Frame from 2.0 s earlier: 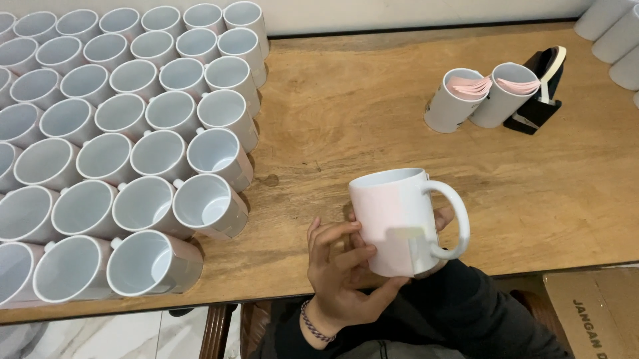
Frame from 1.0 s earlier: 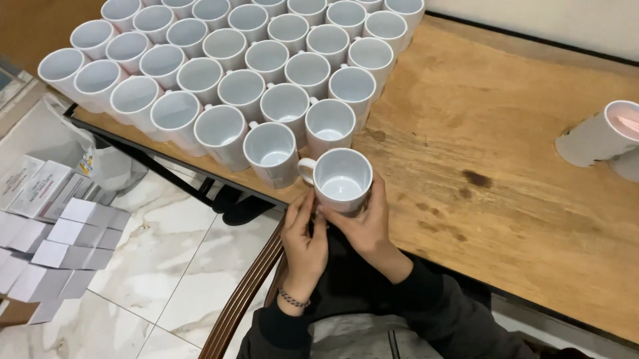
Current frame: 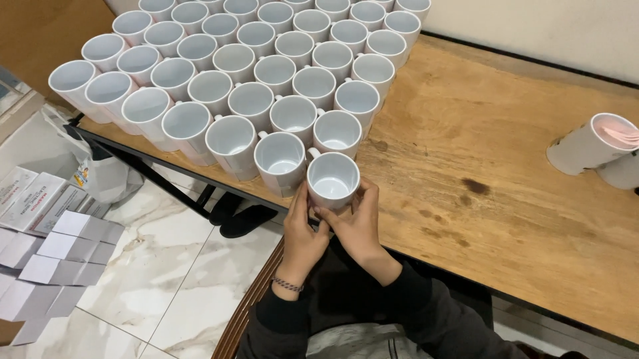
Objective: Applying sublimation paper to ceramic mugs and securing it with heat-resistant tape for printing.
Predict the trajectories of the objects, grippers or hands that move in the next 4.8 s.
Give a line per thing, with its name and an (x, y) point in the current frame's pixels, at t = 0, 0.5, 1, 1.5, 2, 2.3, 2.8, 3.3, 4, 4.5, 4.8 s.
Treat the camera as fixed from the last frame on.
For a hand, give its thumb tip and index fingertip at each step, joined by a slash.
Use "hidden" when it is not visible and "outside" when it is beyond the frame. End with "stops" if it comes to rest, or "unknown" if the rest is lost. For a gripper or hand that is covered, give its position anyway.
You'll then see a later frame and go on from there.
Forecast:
white mug with taped pink paper: (332, 183) (325, 181) (326, 180) (342, 166) stops
white ceramic mug: hidden hidden hidden outside outside (566, 69) (597, 71) outside (582, 122) (615, 113) outside
left hand: (323, 218)/(303, 180) (331, 210)/(299, 185) (333, 212)/(305, 190) (429, 202)/(409, 180) (490, 143)/(486, 139) (528, 83)/(492, 89) (584, 79)/(541, 84) (622, 144)/(614, 119) (487, 127)/(517, 135) (509, 124)/(547, 134) (514, 121)/(553, 132)
right hand: (314, 210)/(353, 177) (312, 207)/(349, 178) (319, 208)/(355, 177) (415, 179)/(439, 152) (500, 133)/(538, 119) (505, 102)/(550, 84) (538, 102)/(587, 88) (586, 119)/outside outside/(638, 133) outside outside

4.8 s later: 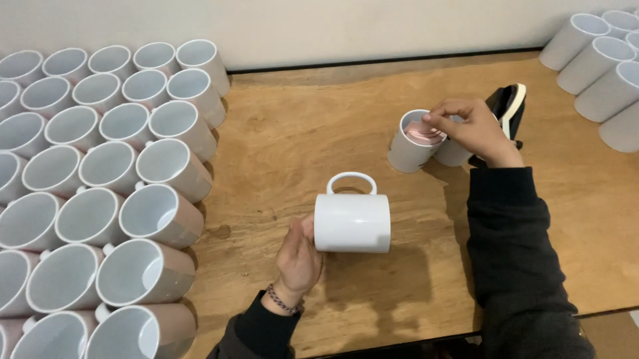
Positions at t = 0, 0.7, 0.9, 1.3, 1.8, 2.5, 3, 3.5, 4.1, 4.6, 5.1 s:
white ceramic mug: (351, 222) (357, 217) (360, 217) (361, 217) (360, 217) (354, 221) (346, 226) (326, 217) (378, 240) (374, 239) (370, 232)
pink sublimation paper sheet: hidden hidden hidden hidden (422, 130) (441, 89) (351, 235) (342, 221) (373, 263) (372, 265) (359, 255)
left hand: (290, 216)/(341, 201) (293, 218)/(342, 205) (294, 218)/(344, 204) (296, 220)/(346, 207) (295, 221)/(345, 206) (295, 223)/(342, 207) (327, 240)/(346, 237) (308, 231)/(317, 208) (354, 260)/(371, 261) (353, 257)/(370, 243) (332, 236)/(358, 228)
right hand: (423, 117)/(426, 127) (420, 116)/(421, 124) (418, 121)/(422, 132) (419, 120)/(423, 134) (423, 118)/(422, 130) (474, 79)/(477, 62) (359, 235)/(339, 219) (374, 236)/(373, 211) (389, 276)/(390, 249) (387, 283)/(395, 258) (382, 281)/(393, 238)

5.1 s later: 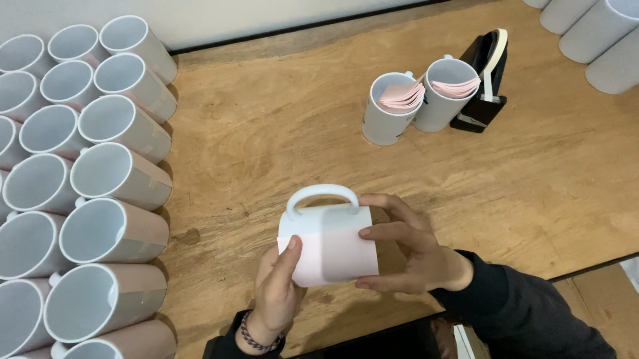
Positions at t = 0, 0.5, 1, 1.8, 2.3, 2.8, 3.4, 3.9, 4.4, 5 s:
white ceramic mug: (327, 244) (331, 243) (331, 243) (334, 247) (327, 249) (334, 255) (336, 262) (343, 265) (341, 272) (347, 274)
pink sublimation paper sheet: (329, 256) (332, 255) (332, 255) (336, 261) (330, 263) (336, 270) (337, 276) (347, 281) (346, 291) (350, 295)
small piece of yellowish tape: hidden hidden hidden hidden hidden hidden (487, 110) (446, 228) (361, 271) (361, 280)
left hand: (296, 239)/(328, 223) (313, 250)/(329, 246) (312, 251)/(331, 234) (317, 264)/(331, 256) (309, 262)/(322, 254) (316, 269)/(329, 261) (317, 277)/(337, 258) (331, 283)/(348, 272) (337, 296)/(355, 281) (344, 304)/(362, 285)
right hand: (357, 281)/(364, 235) (361, 283)/(368, 237) (364, 283)/(367, 233) (375, 292)/(372, 235) (519, 95)/(516, 91) (505, 84)/(506, 82) (489, 102)/(485, 114) (451, 228)/(446, 236) (367, 272)/(362, 273) (367, 284)/(384, 286)

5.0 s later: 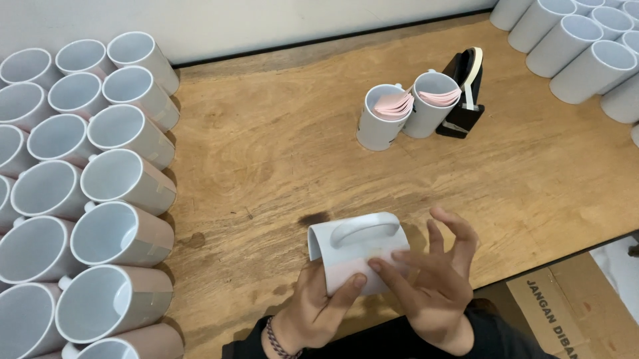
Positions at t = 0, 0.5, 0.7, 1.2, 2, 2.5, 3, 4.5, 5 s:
white ceramic mug: (359, 254) (358, 255) (363, 257) (351, 260) (352, 254) (355, 239) (364, 229) (341, 222) (340, 224)
pink sublimation paper sheet: (363, 272) (364, 274) (366, 275) (352, 273) (353, 264) (355, 243) (364, 229) (340, 217) (340, 218)
small piece of yellowish tape: (370, 261) (367, 263) (372, 261) (353, 248) (352, 240) (355, 215) (365, 200) hidden hidden
left hand: (359, 280)/(373, 264) (357, 281)/(371, 264) (353, 279)/(369, 260) (327, 269)/(342, 257) (353, 287)/(344, 253) (355, 264)/(346, 251) (347, 264)/(344, 240) (332, 251)/(327, 236) (331, 252)/(323, 229)
right hand: (376, 266)/(393, 264) (371, 268)/(369, 253) (371, 275)/(371, 254) (393, 300)/(393, 257) (392, 293)/(389, 239) (389, 265)/(389, 210) (398, 262)/(402, 201) (478, 99)/(474, 106) (478, 107)/(476, 104)

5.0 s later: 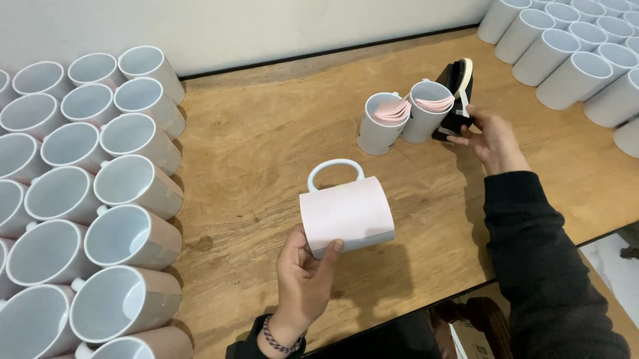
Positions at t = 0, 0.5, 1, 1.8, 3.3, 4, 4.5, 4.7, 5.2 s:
white ceramic mug: (346, 216) (349, 219) (348, 218) (345, 221) (349, 230) (352, 239) stops
small piece of yellowish tape: hidden (460, 123) (387, 251) (365, 252) hidden (348, 208) stops
left hand: (339, 243)/(331, 222) (341, 245)/(335, 222) (349, 251)/(337, 229) (351, 256)/(343, 256) (329, 246)/(343, 216) (330, 260)/(343, 233) (330, 267)/(339, 231) stops
right hand: (469, 111)/(467, 108) (465, 116)/(460, 133) (389, 248)/(384, 249) (366, 245)/(365, 249) (412, 180)/(389, 180) (434, 95)/(433, 100) (438, 97)/(431, 99) (438, 97)/(432, 101) (442, 70)/(444, 82)

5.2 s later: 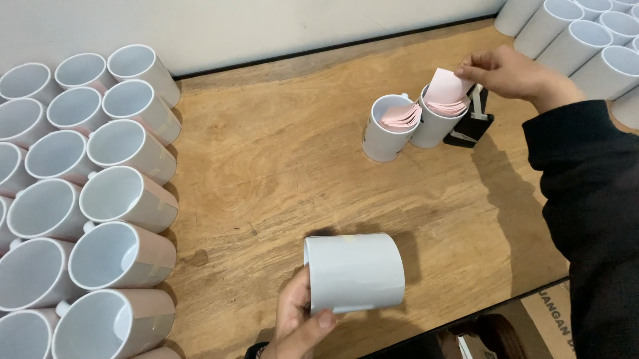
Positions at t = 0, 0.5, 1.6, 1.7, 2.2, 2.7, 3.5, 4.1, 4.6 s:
white ceramic mug: (354, 272) (355, 276) (345, 273) (350, 279) (337, 269) (342, 263) stops
pink sublimation paper sheet: (446, 88) (449, 88) (508, 155) (432, 260) (337, 266) (343, 257) (345, 263) (344, 268) (348, 268)
left hand: (330, 314)/(342, 262) (331, 318)/(344, 260) (313, 281)/(337, 248) (315, 288)/(349, 257) (326, 278)/(326, 246) (333, 260)/(334, 238) (336, 253)/(340, 237) (327, 257)/(333, 240) (326, 257)/(332, 242)
right hand: (458, 70)/(460, 84) (463, 84)/(462, 73) (488, 97)/(475, 112) (416, 226)/(400, 229) (371, 295)/(362, 259) (370, 275)/(361, 235) (370, 289)/(368, 235) (368, 295)/(369, 239) (373, 299)/(375, 241)

